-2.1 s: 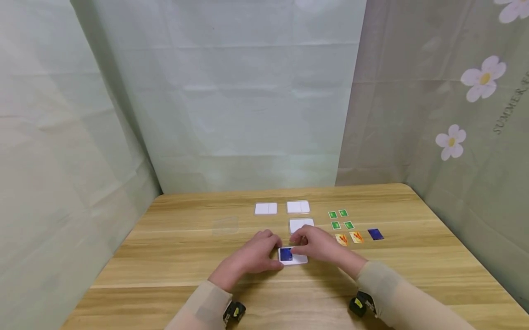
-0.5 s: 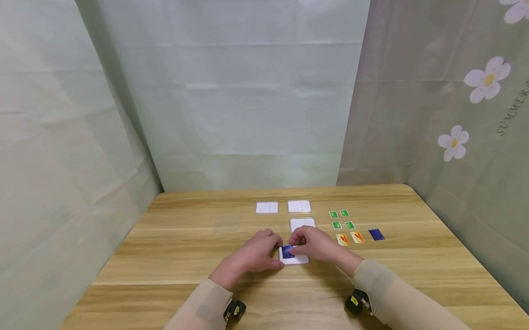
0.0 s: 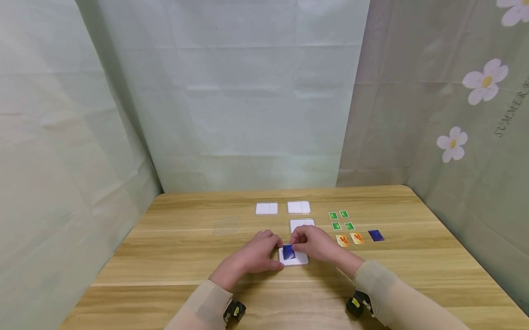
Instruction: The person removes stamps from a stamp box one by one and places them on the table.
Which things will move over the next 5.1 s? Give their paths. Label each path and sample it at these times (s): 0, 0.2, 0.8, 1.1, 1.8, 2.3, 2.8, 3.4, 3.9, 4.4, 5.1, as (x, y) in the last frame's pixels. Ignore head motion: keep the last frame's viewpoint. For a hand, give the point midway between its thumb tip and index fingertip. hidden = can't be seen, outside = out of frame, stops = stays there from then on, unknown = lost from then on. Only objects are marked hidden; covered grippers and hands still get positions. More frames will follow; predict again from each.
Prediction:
dark blue stamp: (288, 252) (289, 250) (297, 245) (305, 241) (333, 233) (348, 230) (364, 226) (379, 226) (389, 228) (394, 231) (397, 234)
right hand: (283, 248) (284, 247) (290, 240) (298, 236) (325, 228) (341, 224) (356, 220) (372, 219) (383, 221) (387, 225) (389, 228)

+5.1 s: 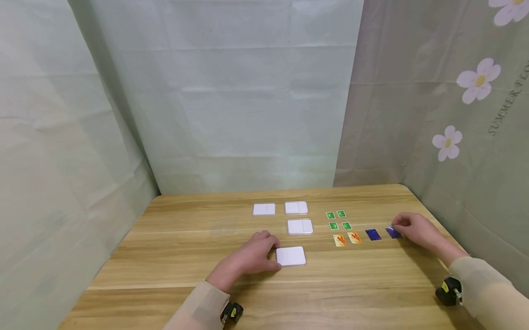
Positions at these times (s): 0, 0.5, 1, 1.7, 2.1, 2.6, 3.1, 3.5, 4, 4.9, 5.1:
left hand: (271, 260) (271, 260) (271, 261) (271, 260) (271, 260) (262, 248) (237, 233) (220, 228) (214, 228) (209, 230) (209, 231)
right hand: (386, 227) (387, 227) (387, 227) (377, 221) (346, 225) (309, 242) (293, 256) (291, 259) stops

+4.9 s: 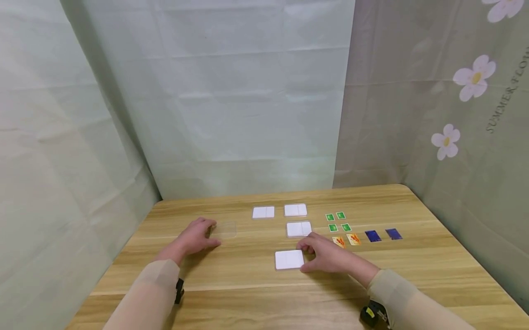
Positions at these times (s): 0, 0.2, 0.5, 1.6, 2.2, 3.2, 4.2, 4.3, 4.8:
clear plastic box lid: (224, 230) (224, 230) (224, 230) (226, 232) (245, 234) (280, 247) (287, 254) stops
left hand: (209, 234) (209, 234) (209, 236) (209, 240) (230, 237) (261, 249) (269, 257) stops

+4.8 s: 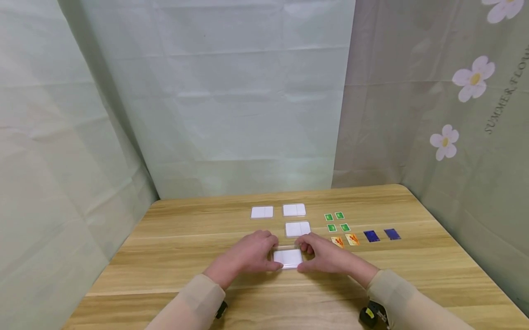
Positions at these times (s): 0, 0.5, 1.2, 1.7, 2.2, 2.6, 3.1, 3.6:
clear plastic box lid: (287, 256) (287, 257) (288, 258) (288, 258) (288, 259) (288, 259) (286, 257) (276, 249)
white stamp box base: (288, 259) (288, 259) (288, 260) (288, 260) (288, 260) (288, 260) (286, 258) (276, 250)
left hand: (269, 259) (270, 261) (271, 262) (271, 260) (271, 266) (273, 278) (271, 282) (260, 272)
right hand: (288, 259) (289, 261) (290, 262) (289, 262) (293, 272) (293, 282) (290, 282) (278, 272)

